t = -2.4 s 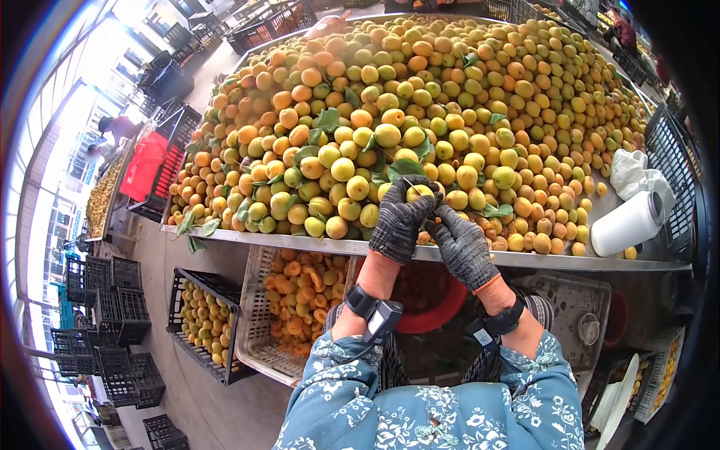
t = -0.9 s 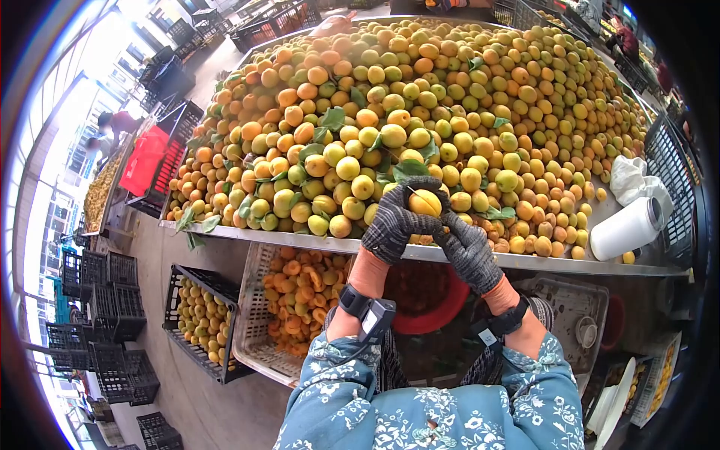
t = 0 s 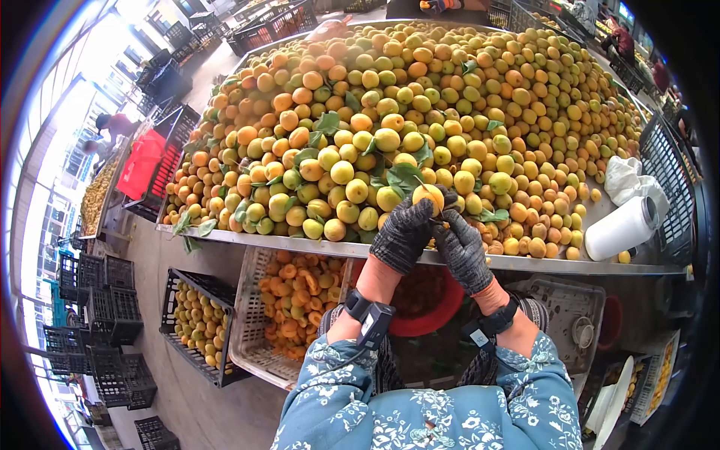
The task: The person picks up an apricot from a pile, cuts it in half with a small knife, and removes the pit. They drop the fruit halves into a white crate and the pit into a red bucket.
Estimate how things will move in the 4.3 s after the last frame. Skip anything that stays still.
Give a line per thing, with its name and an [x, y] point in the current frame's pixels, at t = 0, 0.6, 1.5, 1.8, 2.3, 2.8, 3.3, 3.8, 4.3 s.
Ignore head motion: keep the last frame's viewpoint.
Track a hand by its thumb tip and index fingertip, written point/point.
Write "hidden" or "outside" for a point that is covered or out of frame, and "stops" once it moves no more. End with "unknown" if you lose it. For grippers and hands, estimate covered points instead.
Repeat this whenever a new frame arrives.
small curved knife: [434, 206] [433, 205] [433, 207] [433, 207] [433, 207] [435, 208] [438, 208] [440, 208] [468, 220]
yellow-orange apricot: [428, 199] [423, 201] [420, 204] [422, 204] [432, 205] [432, 203] [432, 201] [435, 209] [408, 190]
left hand: [428, 204]/[444, 190] [433, 210]/[432, 182] [416, 195]/[429, 188] [411, 193]/[419, 189] [429, 192]/[437, 192] [422, 191]/[427, 189] [425, 190]/[429, 193] [437, 222]/[436, 203] [400, 176]/[412, 178]
right hand: [437, 228]/[436, 213] [433, 232]/[434, 218] [429, 227]/[432, 208] [431, 229]/[437, 202] [436, 225]/[436, 209] [437, 222]/[439, 211] [437, 225]/[442, 213] [442, 231]/[437, 223] [466, 222]/[461, 226]

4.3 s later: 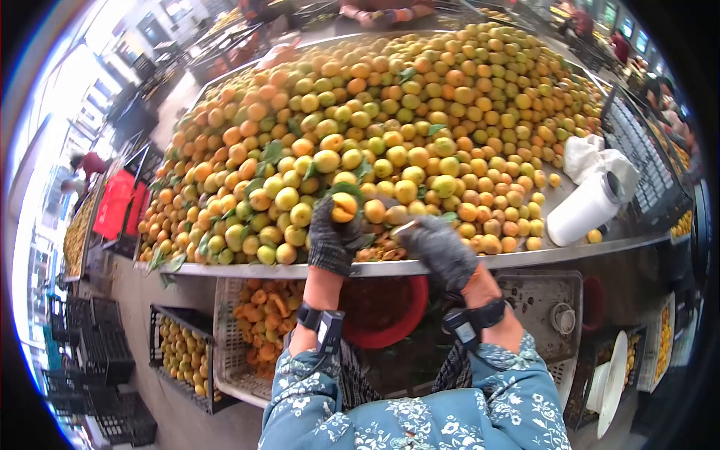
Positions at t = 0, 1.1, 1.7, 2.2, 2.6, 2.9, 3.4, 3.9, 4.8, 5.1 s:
small curved knife: [403, 228] [438, 175] [483, 162] [496, 167] [494, 171] [472, 170] [470, 168] [477, 169] [478, 165] [493, 169]
yellow-orange apricot: [343, 208] [394, 233] [405, 249] [412, 259] [415, 259] [414, 261] [420, 265] [413, 265] [401, 264] [407, 258]
left hand: [332, 196]/[346, 196] [393, 232]/[399, 220] [407, 253]/[410, 228] [423, 257]/[429, 233] [429, 264]/[434, 239] [428, 268]/[429, 243] [425, 264]/[425, 243] [401, 231]/[413, 236] [392, 236]/[406, 234] [391, 225]/[404, 221]
right hand: [400, 231]/[398, 235] [419, 197]/[412, 191] [454, 182]/[448, 178] [447, 186]/[445, 180] [440, 195]/[440, 185] [428, 194]/[428, 189] [440, 179]/[442, 188] [449, 179]/[442, 180] [444, 182]/[435, 181] [460, 174]/[451, 172]

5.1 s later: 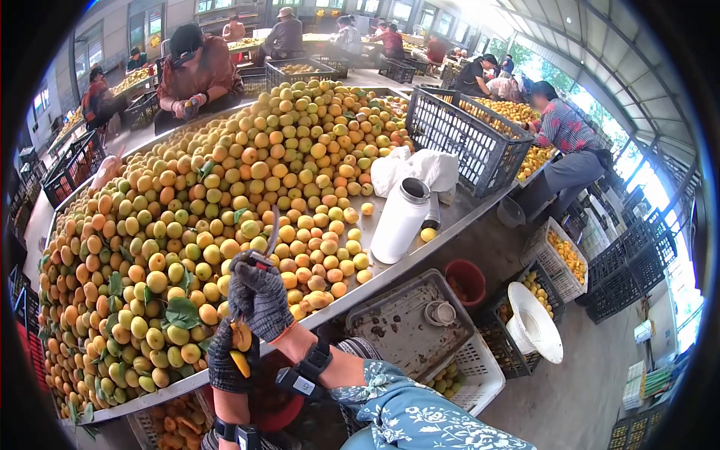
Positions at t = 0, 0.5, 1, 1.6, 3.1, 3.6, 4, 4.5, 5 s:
small curved knife: [271, 244] [201, 297] [207, 303] [221, 280] [236, 324] [230, 331] [240, 314] [241, 297] [224, 302]
yellow-orange apricot: [240, 348] [215, 352] [217, 347] [137, 376] hidden hidden hidden hidden hidden
pale yellow apricot: hidden hidden hidden hidden hidden [118, 260] [150, 284] [171, 294] [181, 304]
orange apricot: hidden hidden hidden hidden hidden hidden [154, 314] [180, 326] [207, 353]
left hand: [219, 324]/[230, 315] [188, 322]/[196, 312] [199, 325]/[201, 317] [112, 364]/[126, 356] [101, 253]/[91, 230] [129, 267]/[115, 250] [164, 285]/[153, 269] [178, 291]/[174, 282] [198, 310]/[177, 294]
right hand: [243, 263]/[237, 263] [195, 313]/[199, 317] [214, 333]/[209, 331] [227, 317]/[226, 317] [233, 353]/[230, 343] [230, 359]/[227, 351] [235, 343]/[234, 337] [237, 323]/[237, 324] [230, 322]/[228, 312]

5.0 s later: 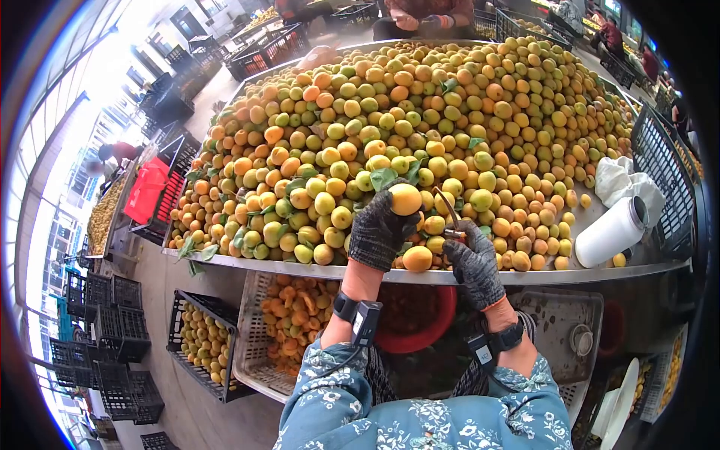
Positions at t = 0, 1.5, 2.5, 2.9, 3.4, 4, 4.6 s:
small curved knife: [452, 218] [434, 227] [435, 231] [437, 211] [424, 228] [429, 228] [439, 237]
pale yellow apricot: [405, 199] [415, 222] [417, 229] [423, 217] [408, 212] [411, 215] [428, 222]
left hand: [421, 213]/[405, 187] [402, 226]/[422, 210] [408, 230]/[420, 213] [413, 215]/[422, 204] [392, 203]/[416, 199] [406, 211]/[413, 198] [420, 218]/[423, 205]
right hand: [448, 240]/[448, 229] [432, 247]/[430, 244] [428, 246]/[424, 231] [434, 238]/[434, 223] [420, 245]/[424, 226] [424, 246]/[428, 235] [431, 245]/[433, 237]

